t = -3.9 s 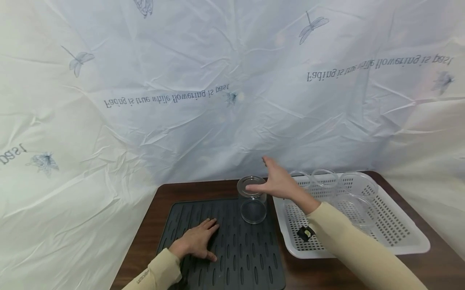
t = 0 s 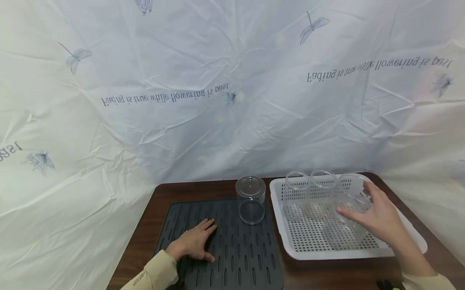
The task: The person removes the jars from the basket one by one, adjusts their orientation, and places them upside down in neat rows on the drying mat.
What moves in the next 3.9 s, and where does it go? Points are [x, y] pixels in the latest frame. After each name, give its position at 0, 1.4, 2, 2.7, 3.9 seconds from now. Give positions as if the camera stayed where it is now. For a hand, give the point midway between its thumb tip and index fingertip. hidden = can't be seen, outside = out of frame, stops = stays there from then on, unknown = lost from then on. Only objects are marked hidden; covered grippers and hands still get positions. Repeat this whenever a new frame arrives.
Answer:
right hand: [357, 195] [364, 209] [360, 213] stops

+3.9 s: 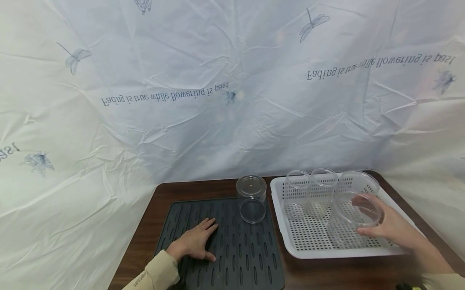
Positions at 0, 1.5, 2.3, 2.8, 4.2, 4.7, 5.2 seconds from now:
clear plastic jar: [351, 219] [349, 206] [345, 201] [341, 200] [317, 193] [303, 191] [290, 191]
right hand: [360, 215] [355, 200] [348, 195] [342, 193] [315, 191] [302, 192] [289, 193]

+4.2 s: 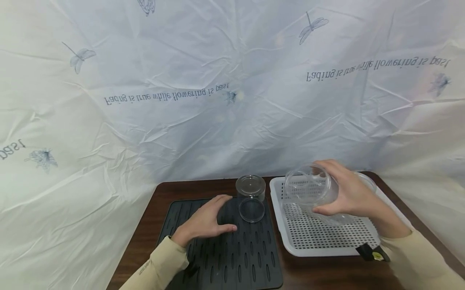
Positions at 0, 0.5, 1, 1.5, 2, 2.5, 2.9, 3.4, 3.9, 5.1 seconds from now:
clear plastic jar: [315, 192] [302, 189] [289, 190] [278, 194] [268, 196] [266, 196] [265, 197] [264, 197] [262, 197] [266, 195]
left hand: [236, 213] [248, 204] [254, 197] [259, 191] [262, 189] [264, 191] [264, 193] [262, 192] [260, 194] [251, 190]
right hand: [313, 190] [300, 190] [288, 192] [277, 195] [267, 198] [264, 200] [262, 200] [259, 199] [258, 200] [290, 175]

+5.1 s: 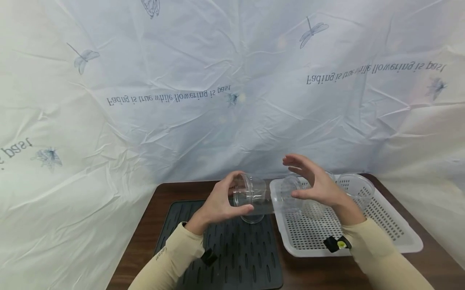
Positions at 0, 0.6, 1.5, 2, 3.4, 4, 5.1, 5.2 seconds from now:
left hand: [252, 190] [250, 187] [250, 187] [250, 188] [239, 193] [229, 198] [221, 209] [221, 210]
right hand: [291, 176] [293, 177] [290, 182] [291, 184] [292, 179] [296, 180] [286, 185] [285, 187]

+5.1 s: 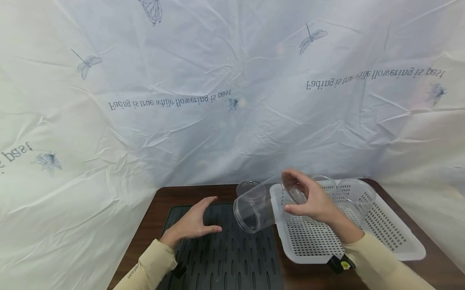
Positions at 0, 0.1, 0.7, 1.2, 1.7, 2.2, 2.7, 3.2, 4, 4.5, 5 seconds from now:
clear plastic jar: [269, 203] [268, 204] [264, 208] [263, 213] [262, 217] [260, 219] [258, 220] [256, 224] [256, 227] stops
left hand: [221, 213] [220, 214] [217, 222] [213, 228] [212, 233] [211, 236] [211, 237] unknown
right hand: [286, 190] [285, 192] [275, 196] [270, 201] [265, 205] [261, 207] [258, 209] [256, 213] [251, 215] [251, 217] [250, 219]

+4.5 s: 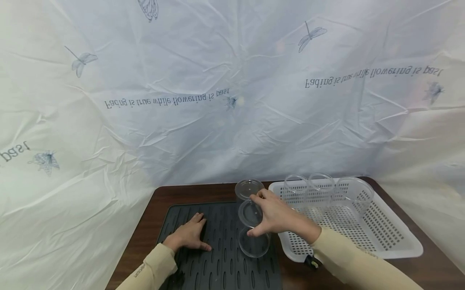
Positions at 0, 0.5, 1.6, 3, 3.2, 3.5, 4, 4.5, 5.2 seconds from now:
right hand: [250, 216] [249, 218] [248, 221] [247, 219] [253, 213] [267, 198] [297, 177] [319, 170] [328, 171]

